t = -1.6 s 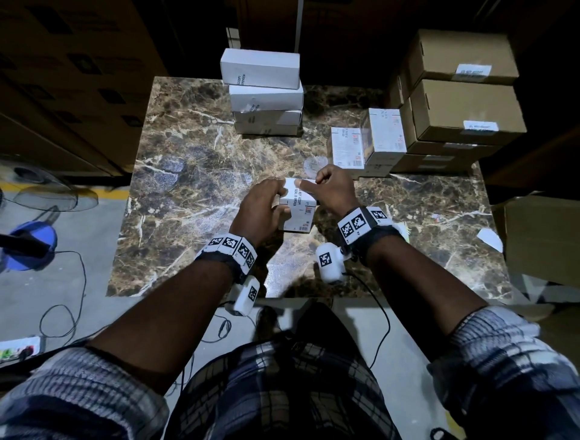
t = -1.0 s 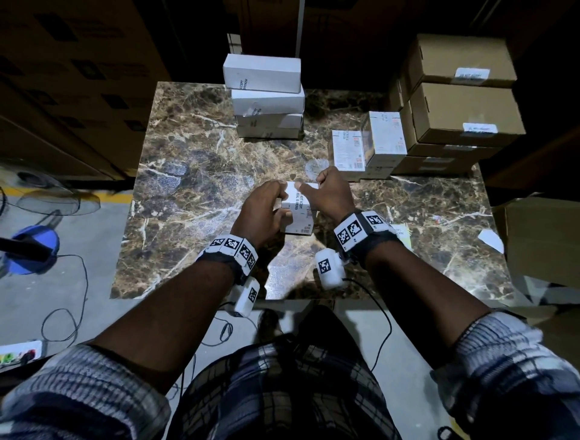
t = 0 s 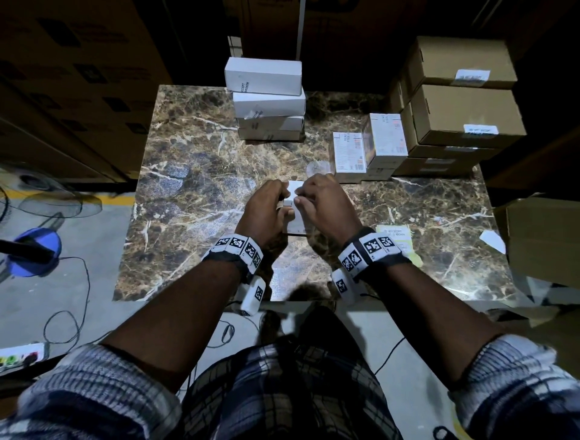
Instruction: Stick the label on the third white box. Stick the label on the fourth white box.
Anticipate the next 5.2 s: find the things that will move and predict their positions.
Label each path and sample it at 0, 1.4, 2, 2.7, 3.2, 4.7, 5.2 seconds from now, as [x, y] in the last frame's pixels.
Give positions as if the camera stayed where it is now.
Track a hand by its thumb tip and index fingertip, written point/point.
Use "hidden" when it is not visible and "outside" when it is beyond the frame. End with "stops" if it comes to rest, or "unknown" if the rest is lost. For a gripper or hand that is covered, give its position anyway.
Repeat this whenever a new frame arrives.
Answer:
small white printed box: [298, 207] [301, 204] [319, 173] [354, 146] stops
plain white oblong box: [264, 76] [264, 76] [264, 76] [264, 76] [264, 76] [265, 90] [300, 197]
white printed seal label: [245, 86] [245, 86] [245, 86] [245, 86] [245, 86] [247, 100] [281, 185]
left hand: [286, 208]/[285, 197] [290, 210]/[285, 185] [301, 174]/[291, 152] [339, 166]/[340, 153] [343, 164]/[339, 145] [237, 115]/[232, 76] [278, 192]/[276, 175]
right hand: [297, 198]/[298, 195] [309, 208]/[313, 188] [327, 174]/[337, 177] [367, 150]/[364, 155] [361, 158]/[364, 167] [295, 108]/[292, 77] [312, 200]/[326, 188]

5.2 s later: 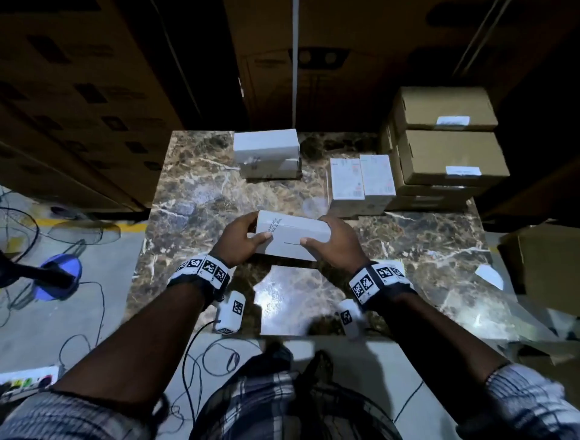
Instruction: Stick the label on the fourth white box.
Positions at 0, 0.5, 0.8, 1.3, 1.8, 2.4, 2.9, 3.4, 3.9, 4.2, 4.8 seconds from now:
plain white oblong box: [292, 236] [305, 258] [311, 247] [310, 255] [307, 266] [301, 261] [301, 260] [300, 260] [301, 261] [301, 261] [303, 257]
white printed seal label: [274, 225] [303, 248] [322, 233] [321, 253] [319, 261] [313, 250] [314, 249] [313, 250] [318, 243] [315, 247] [316, 254]
left hand: [270, 232]/[270, 215] [288, 246]/[293, 225] [300, 247]/[286, 215] [308, 282]/[296, 241] [296, 277]/[300, 246] [290, 262]/[298, 244] [289, 260]/[297, 243] [290, 261]/[297, 243] [290, 263]/[298, 244] [290, 264]/[298, 244] [291, 267]/[298, 244]
right hand: [302, 239]/[317, 226] [310, 262]/[317, 239] [316, 248]/[329, 237] [311, 264]/[332, 249] [326, 278]/[317, 249] [325, 258]/[321, 247] [326, 260]/[325, 257] [329, 254]/[321, 248] [323, 239]/[322, 241] [318, 237]/[319, 232] [321, 255]/[326, 257]

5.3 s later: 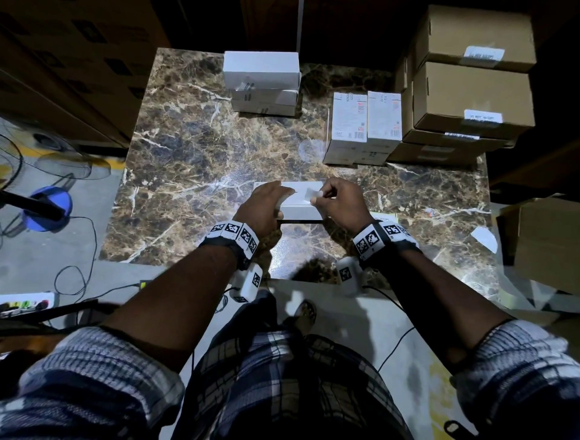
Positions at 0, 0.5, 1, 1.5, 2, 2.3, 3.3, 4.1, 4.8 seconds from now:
white printed seal label: [311, 195] [313, 194] [334, 185] [314, 202] [295, 218] [289, 232] [290, 228] [290, 219] [290, 219]
left hand: [276, 214]/[289, 189] [274, 216]/[285, 199] [273, 219]/[284, 201] [294, 203]/[287, 211] [289, 225]/[287, 227] [283, 233]/[283, 236] [279, 221]/[278, 222] [278, 212]/[278, 214] [280, 213]/[279, 212]
right hand: [313, 200]/[322, 199] [317, 198]/[326, 197] [332, 188]/[335, 195] [316, 202]/[325, 206] [301, 239]/[308, 229] [297, 233]/[303, 219] [308, 222]/[300, 224] [300, 213]/[302, 217] [306, 214]/[300, 221]

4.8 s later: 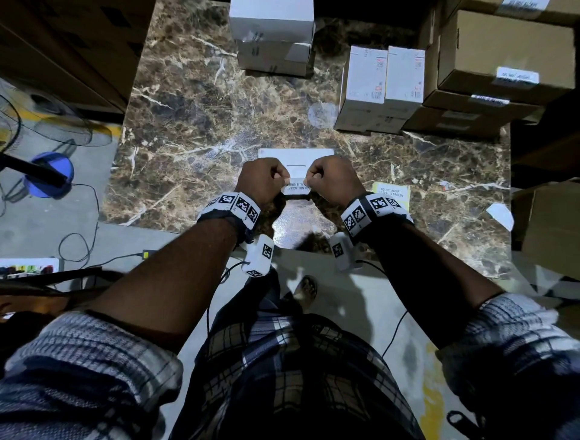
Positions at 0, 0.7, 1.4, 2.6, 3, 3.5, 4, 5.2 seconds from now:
white printed seal label: [296, 186] [295, 186] [292, 187] [295, 187] [291, 187] [294, 185] [297, 184] [289, 160]
left hand: [286, 179]/[285, 178] [284, 179]/[282, 179] [281, 179]/[278, 170] [286, 179]/[280, 169] [282, 178]/[281, 170] [279, 179]/[280, 170] [276, 194]/[277, 166] [269, 160]/[274, 151]
right hand: [314, 181]/[308, 188] [306, 181]/[324, 179] [289, 174]/[321, 179] [301, 185]/[323, 176] [297, 189]/[305, 184] [308, 191]/[310, 187] [314, 194]/[319, 171] [285, 159]/[300, 162]

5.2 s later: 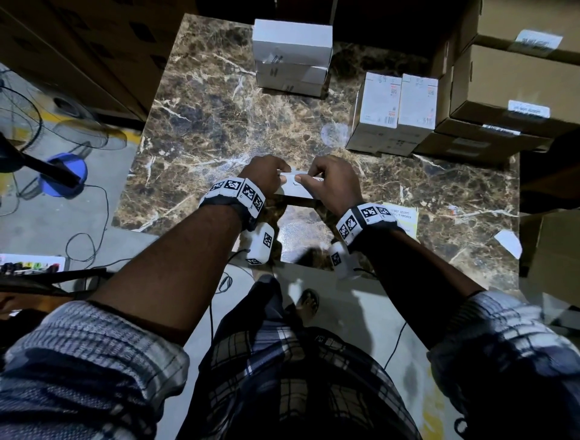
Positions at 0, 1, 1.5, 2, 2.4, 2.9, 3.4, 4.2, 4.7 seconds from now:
plain white oblong box: [296, 187] [296, 186] [301, 187] [298, 187] [299, 186] [313, 184] [365, 177] [451, 181] [457, 176]
white printed seal label: [301, 177] [311, 179] [309, 177] [304, 178] [302, 176] [315, 176] [378, 171] [471, 192] [477, 187]
left hand: [281, 176]/[287, 168] [282, 177]/[287, 167] [282, 177]/[287, 166] [282, 177]/[287, 167] [282, 175]/[287, 166] [283, 170]/[284, 166] [340, 179]/[335, 166] [423, 189]/[425, 178] [425, 184]/[428, 172]
right hand: [298, 177]/[312, 180] [302, 184]/[317, 181] [322, 180]/[316, 175] [313, 182]/[313, 174] [313, 181]/[308, 175] [326, 198]/[337, 173] [387, 194]/[401, 168] [477, 205]/[491, 193] [478, 201]/[496, 190]

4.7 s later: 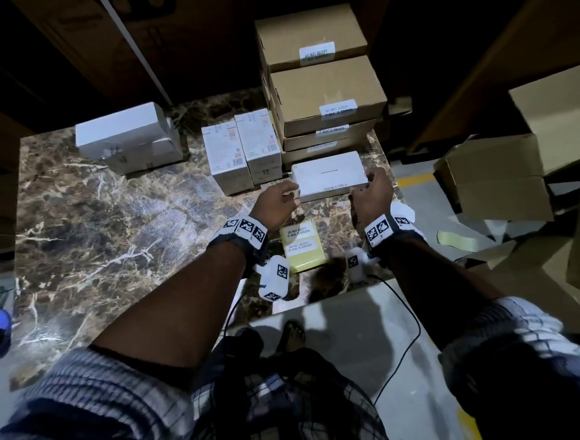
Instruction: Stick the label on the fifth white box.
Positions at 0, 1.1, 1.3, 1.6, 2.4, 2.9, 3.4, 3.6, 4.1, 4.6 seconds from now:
plain white oblong box: [121, 131] [118, 130] [120, 130] [109, 135] [170, 224] [199, 230] [204, 247] [203, 247] [198, 240] [196, 236]
left hand: [298, 201]/[299, 188] [87, 155]/[78, 134] [96, 155]/[84, 133] [93, 164]/[66, 127] [148, 220]/[123, 189] [199, 269]/[189, 226] [189, 269]/[189, 241] [186, 271]/[184, 242] [174, 258]/[179, 230] [172, 253]/[180, 224]
right hand: [356, 190]/[365, 175] [147, 146]/[152, 116] [150, 150]/[150, 116] [149, 148]/[138, 117] [174, 244]/[191, 219] [191, 253]/[213, 234] [212, 248]/[227, 258] [228, 245]/[226, 227] [214, 227]/[210, 216] [212, 221]/[213, 219]

